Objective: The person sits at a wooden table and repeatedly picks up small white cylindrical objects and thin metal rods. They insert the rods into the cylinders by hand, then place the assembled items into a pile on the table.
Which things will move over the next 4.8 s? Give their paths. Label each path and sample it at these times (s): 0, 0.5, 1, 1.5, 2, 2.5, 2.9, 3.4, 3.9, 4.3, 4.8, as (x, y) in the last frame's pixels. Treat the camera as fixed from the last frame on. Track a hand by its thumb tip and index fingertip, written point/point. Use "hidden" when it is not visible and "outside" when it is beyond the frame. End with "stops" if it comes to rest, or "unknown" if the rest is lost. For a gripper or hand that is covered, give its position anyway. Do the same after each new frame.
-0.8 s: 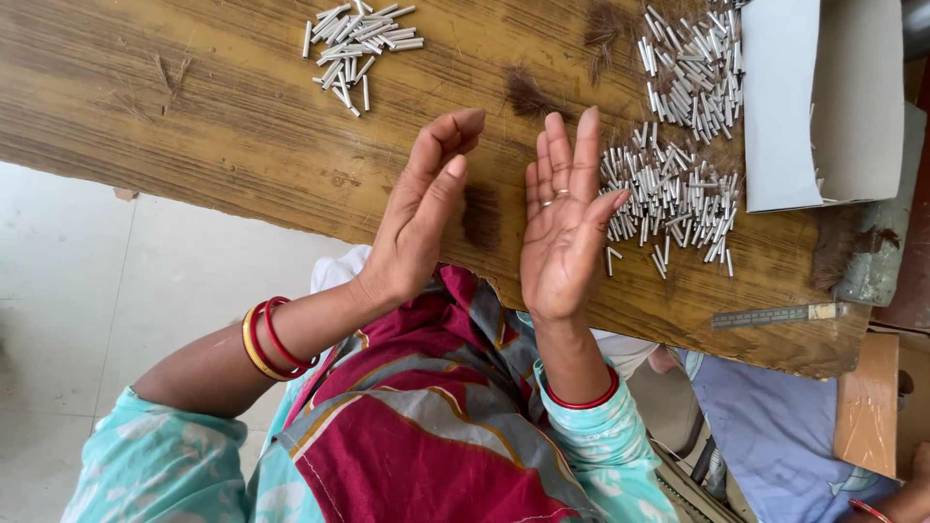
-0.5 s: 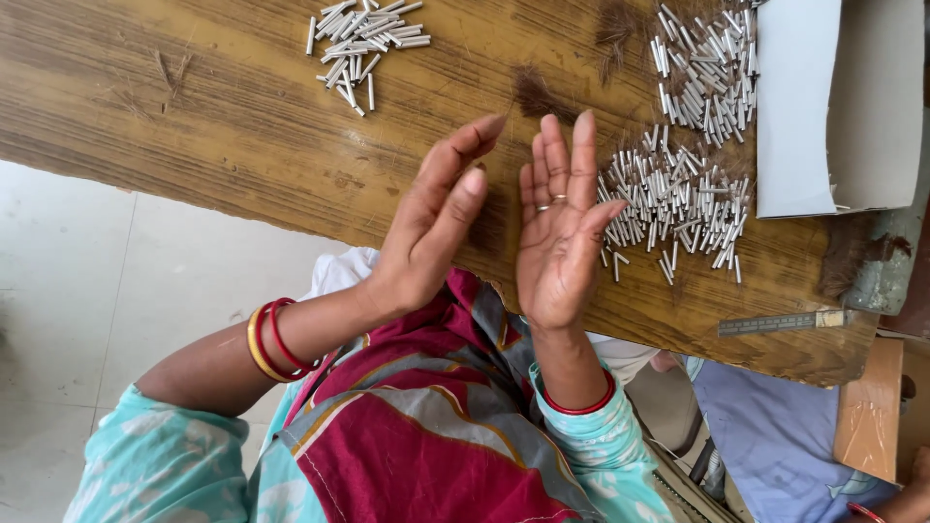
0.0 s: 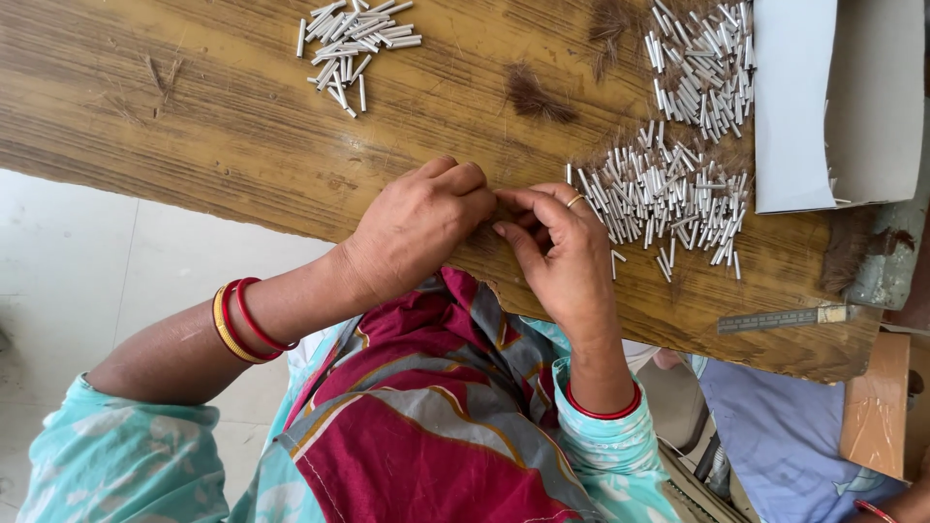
small tuft of brown bristles: hidden (499, 214) (506, 202) (517, 187) (520, 178) (528, 198) (555, 197) (589, 186) (567, 188) (578, 188) (566, 187)
left hand: (473, 225)/(483, 214) (484, 228)/(492, 204) (491, 213)/(489, 192) (494, 194)/(509, 200) (497, 184)/(512, 192) (495, 189)/(506, 198) outside (506, 130)/(523, 118) (523, 187)/(533, 189) (500, 211)/(549, 141) (495, 217)/(550, 137)
right hand: (501, 224)/(504, 194) (502, 221)/(508, 198) (499, 215)/(506, 195) (522, 200)/(527, 187) (526, 192)/(524, 183) (509, 207)/(516, 186) (544, 199)/(544, 196) (577, 195)/(580, 190) (552, 190)/(555, 188) (559, 189)/(554, 183) (547, 189)/(546, 183)

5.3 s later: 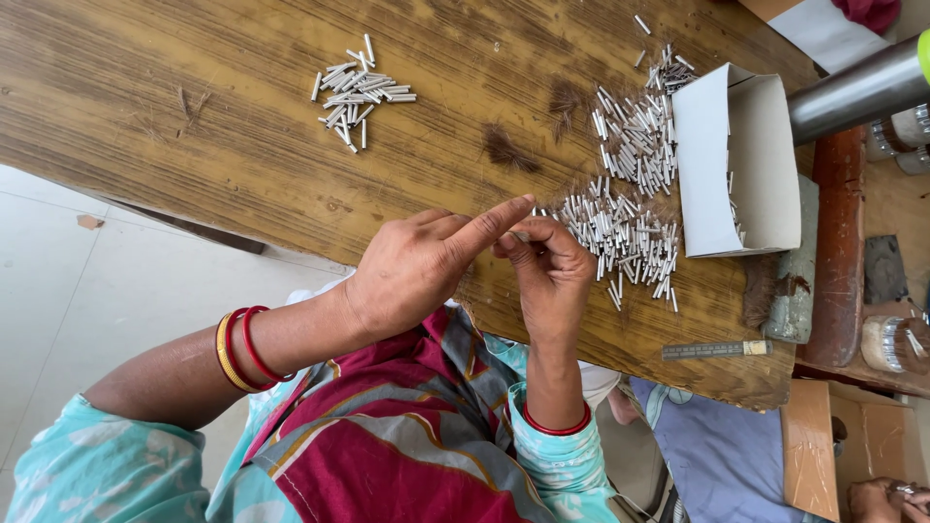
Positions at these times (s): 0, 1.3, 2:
small tuft of brown bristles: (522, 237) (530, 234) (492, 244)
small silvery-white tube: hidden (515, 248) (480, 244)
left hand: (466, 258)/(522, 192) (475, 243)/(479, 231) (470, 242)/(479, 235)
right hand: (504, 237)/(508, 228) (522, 244)/(517, 236) (503, 248)/(512, 246)

